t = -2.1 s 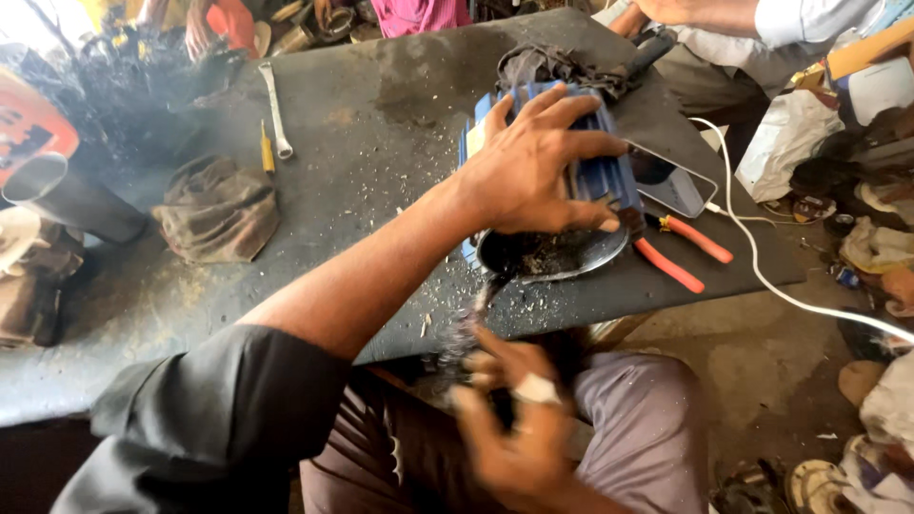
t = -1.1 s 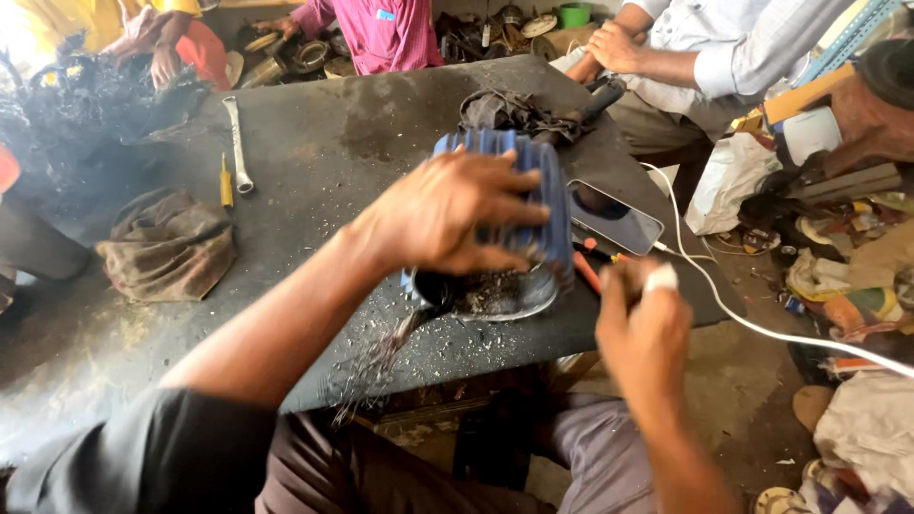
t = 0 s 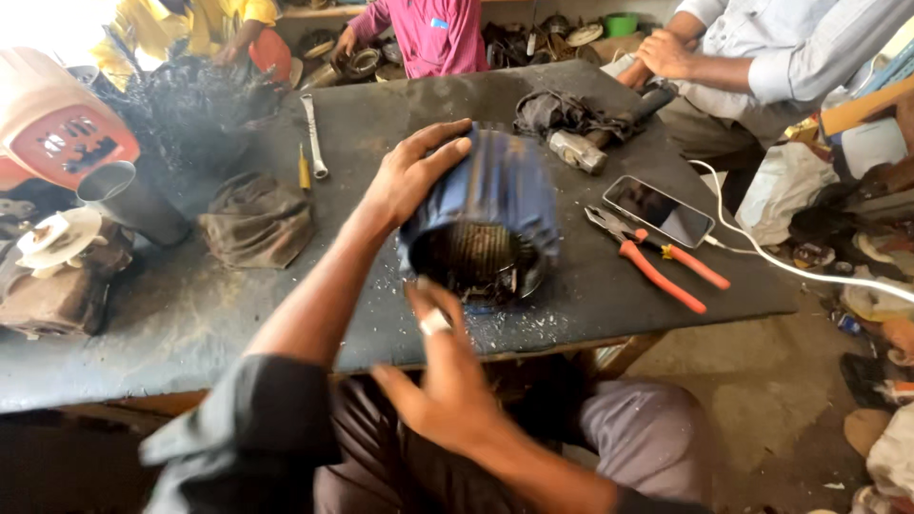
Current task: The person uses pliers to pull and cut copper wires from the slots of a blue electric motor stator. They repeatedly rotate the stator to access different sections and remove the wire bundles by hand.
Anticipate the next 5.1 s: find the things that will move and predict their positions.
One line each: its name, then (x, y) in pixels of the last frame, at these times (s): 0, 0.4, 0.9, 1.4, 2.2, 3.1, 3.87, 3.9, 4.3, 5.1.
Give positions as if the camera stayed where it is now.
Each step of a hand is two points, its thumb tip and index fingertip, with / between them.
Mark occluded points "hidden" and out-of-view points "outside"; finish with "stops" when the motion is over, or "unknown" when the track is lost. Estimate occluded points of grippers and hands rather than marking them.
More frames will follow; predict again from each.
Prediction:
blue finned motor stator: (478, 217) (501, 229) (485, 224) stops
red-handled pliers: (646, 250) (646, 250) (623, 298) (615, 339) (598, 282) (598, 282) (584, 354) (581, 353) (548, 313) (536, 286)
left hand: (469, 151)/(467, 124) (507, 160)/(498, 142) (457, 153)/(452, 145) (516, 310)/(485, 276) (514, 320)/(513, 306) (519, 316)/(495, 299) (527, 321)/(505, 306) (527, 322)/(506, 306) (515, 318)/(493, 299) (500, 300)/(488, 296)
right hand: (380, 372)/(412, 288) (627, 296)/(648, 275) (629, 343)/(648, 324) (611, 377)/(632, 364) (524, 287)/(533, 294) (604, 329)/(627, 310) (619, 427)/(622, 380) (611, 416)/(624, 363) (605, 359)/(602, 328) (598, 350)/(602, 320)

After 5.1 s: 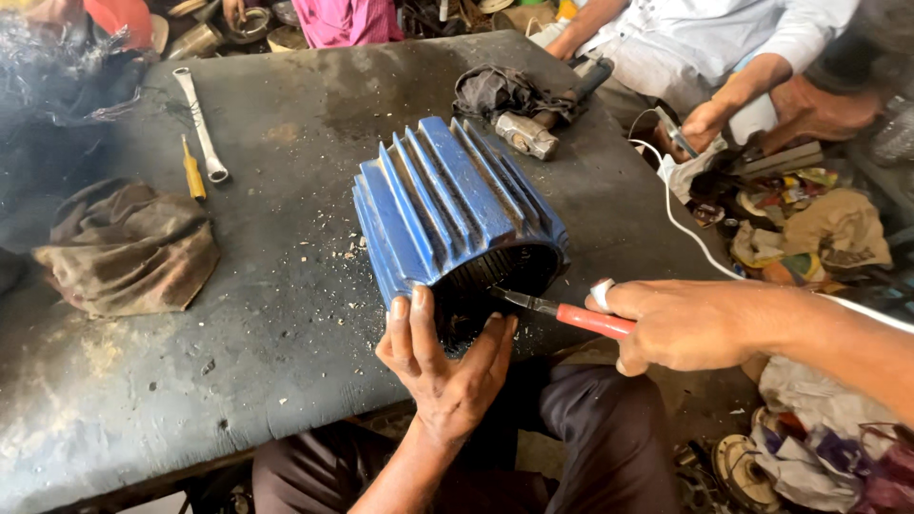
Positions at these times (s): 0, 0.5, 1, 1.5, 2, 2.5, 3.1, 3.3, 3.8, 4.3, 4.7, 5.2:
blue finned motor stator: (458, 226) (458, 226) (458, 226) (458, 226) (458, 226) (479, 239) (470, 243) (478, 245) (470, 233) (477, 230) (469, 244) (468, 244)
red-handled pliers: (564, 313) (590, 366) (627, 415) (591, 424) (556, 413) (535, 371) (571, 393) (544, 378) (561, 362) (578, 376) (599, 410) (559, 386)
left hand: (505, 321)/(494, 321) (523, 340)/(500, 329) (495, 337)/(512, 320) (487, 356)/(503, 333) (482, 332)/(480, 304) (522, 152)/(507, 139) (509, 153)/(491, 145) (513, 147)/(492, 134) (507, 141)/(495, 131) (518, 142)/(502, 127) (509, 145)/(494, 132) (503, 154)/(488, 147)
right hand: (629, 370)/(616, 328) (608, 406)/(597, 385) (637, 473)/(594, 403) (617, 401)/(544, 379) (541, 435)/(555, 413) (520, 411)/(520, 390) (573, 400)/(561, 399) (556, 421)/(548, 380) (574, 401)/(548, 357) (579, 398)/(560, 353) (588, 413)/(553, 375) (569, 407)/(530, 383)

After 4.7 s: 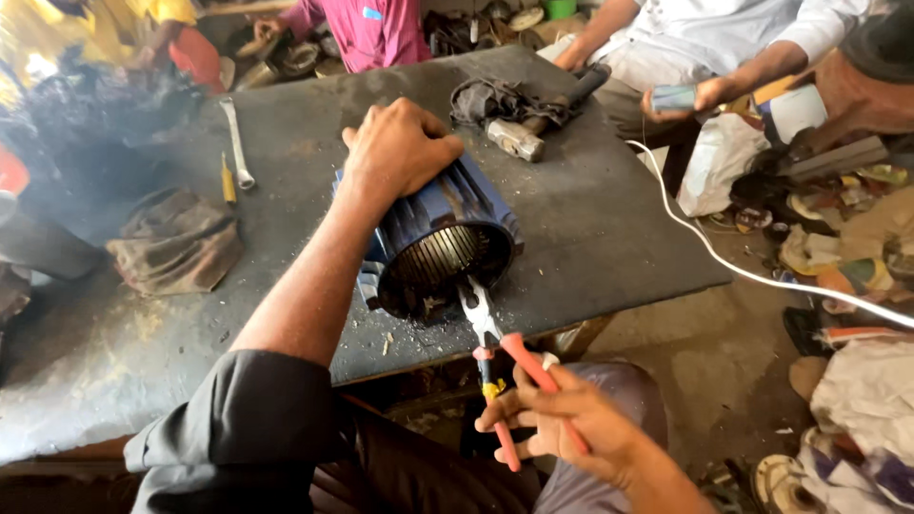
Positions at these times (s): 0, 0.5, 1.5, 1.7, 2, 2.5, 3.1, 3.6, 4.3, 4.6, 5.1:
red-handled pliers: (504, 364) (496, 355) (480, 316) (475, 330) (481, 345) (466, 328) (461, 319) (482, 341) (480, 356) (460, 315) (569, 375)
left hand: (452, 143)/(446, 135) (448, 151)/(441, 147) (449, 145)/(436, 143) (452, 150)/(438, 147) (446, 151)/(438, 147) (447, 148)/(440, 140) (444, 148)/(436, 144) (443, 151)/(435, 146) (443, 151)/(436, 147) (450, 142)/(440, 140) (440, 215)/(463, 150)
right hand: (519, 380)/(497, 348) (517, 382)/(485, 359) (504, 371)/(490, 348) (486, 372)/(493, 358) (500, 341)/(484, 355) (468, 371)/(469, 333) (476, 362)/(472, 330) (508, 363)/(496, 364) (492, 397)/(480, 349) (477, 369)/(464, 319) (564, 412)/(571, 383)

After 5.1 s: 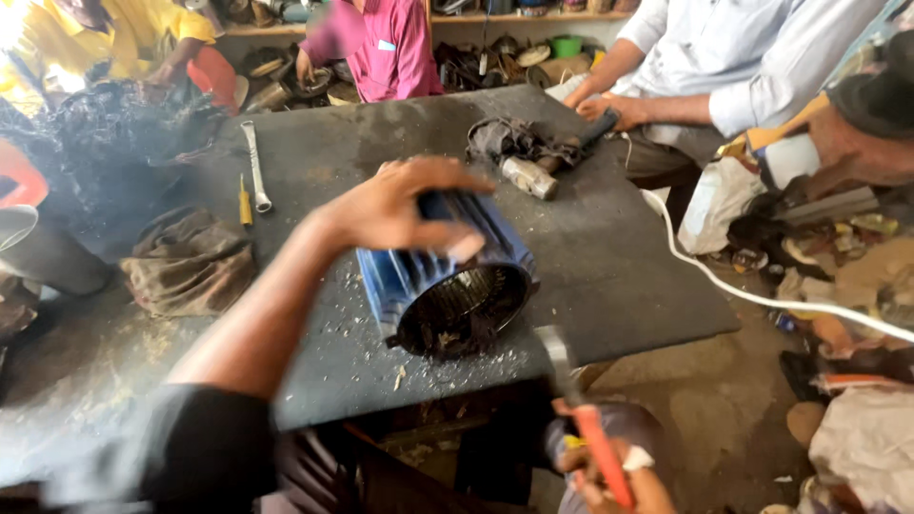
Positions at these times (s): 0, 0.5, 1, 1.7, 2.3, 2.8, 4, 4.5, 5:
blue finned motor stator: (443, 263) (453, 264) (446, 241) (470, 232) (537, 232) (511, 261) (498, 240) (511, 247) (509, 242)
red-handled pliers: (581, 414) (599, 410) (611, 399) (630, 410) hidden hidden (531, 406) (506, 320) (503, 318)
bundle of burnt copper wire: hidden hidden hidden (441, 381) (555, 393) hidden (493, 397) stops
left hand: (471, 253)/(493, 190) (416, 304)/(479, 182) (525, 193)/(448, 173) (491, 147)/(423, 155) (515, 169)/(473, 178) (565, 359)/(552, 344) (518, 152)/(492, 152) (512, 150)/(489, 156) (510, 150)/(489, 154)
right hand: (576, 453)/(583, 422) (592, 434)/(604, 417) (600, 455)/(604, 440) (618, 463)/(619, 446) (570, 436)/(567, 412) (528, 429)/(528, 401) (588, 476)/(560, 450) (531, 323)/(509, 316) (520, 369)/(506, 302)

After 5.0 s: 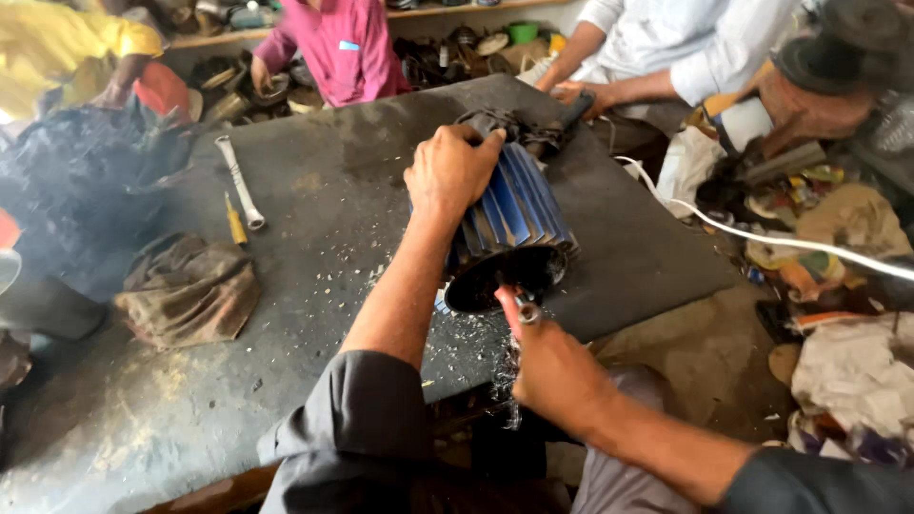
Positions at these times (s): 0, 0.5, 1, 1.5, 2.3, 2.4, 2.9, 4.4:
red-handled pliers: (510, 307) (536, 318) (520, 315) (547, 325) (527, 345) (536, 382) (575, 367) (546, 314)
right hand: (533, 354)/(511, 290) (558, 299)/(543, 309) (541, 367)/(537, 346) (573, 345)/(568, 337) (555, 403)/(552, 372) (559, 429)/(558, 386) (634, 399)/(579, 356) (572, 314)/(556, 325)

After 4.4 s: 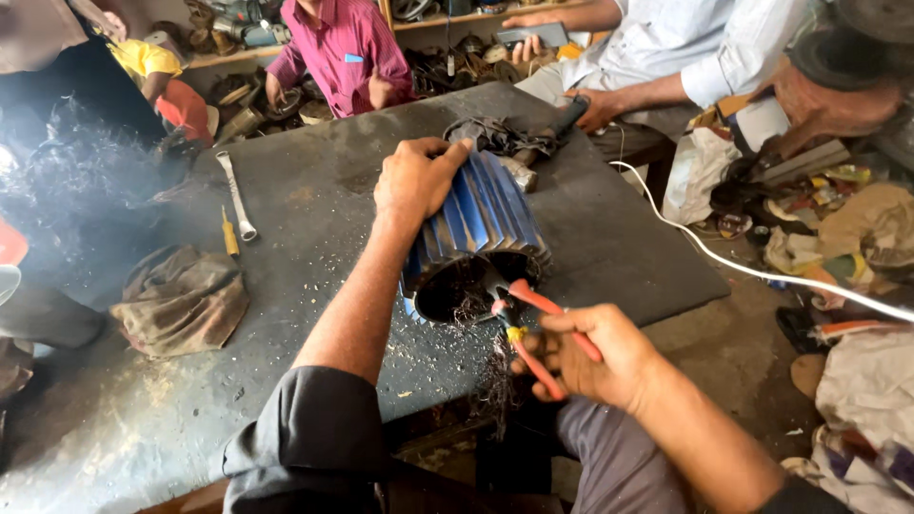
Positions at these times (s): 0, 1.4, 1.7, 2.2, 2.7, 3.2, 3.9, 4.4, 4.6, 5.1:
blue finned motor stator: (473, 240) (476, 244) (476, 244) (476, 244) (485, 231) (442, 209) (409, 206) (409, 263) (397, 261) (397, 259)
red-handled pliers: (524, 320) (641, 311) (595, 247) (595, 247) (595, 247) (595, 247) (595, 247) (595, 247) (595, 247) (578, 271)
bundle of burnt copper wire: (498, 383) (498, 383) (498, 383) (512, 374) (492, 376) (363, 291) (315, 274) hidden hidden hidden
left hand: (469, 144)/(449, 149) (471, 312)/(459, 304) (467, 312)/(464, 313) (478, 317)/(479, 316) (495, 278)/(448, 191) (381, 225)/(433, 150) (472, 159)/(416, 113) (436, 326)/(375, 284) (421, 304)/(354, 247) (384, 290)/(398, 205)
right hand: (549, 321)/(533, 332) (643, 344)/(664, 315) (581, 356)/(586, 340) (517, 407)/(516, 373) (545, 413)/(561, 344) (579, 286)/(604, 242) (559, 290)/(567, 262) (629, 378)/(611, 366) (621, 332)/(625, 314) (592, 322)/(606, 288)

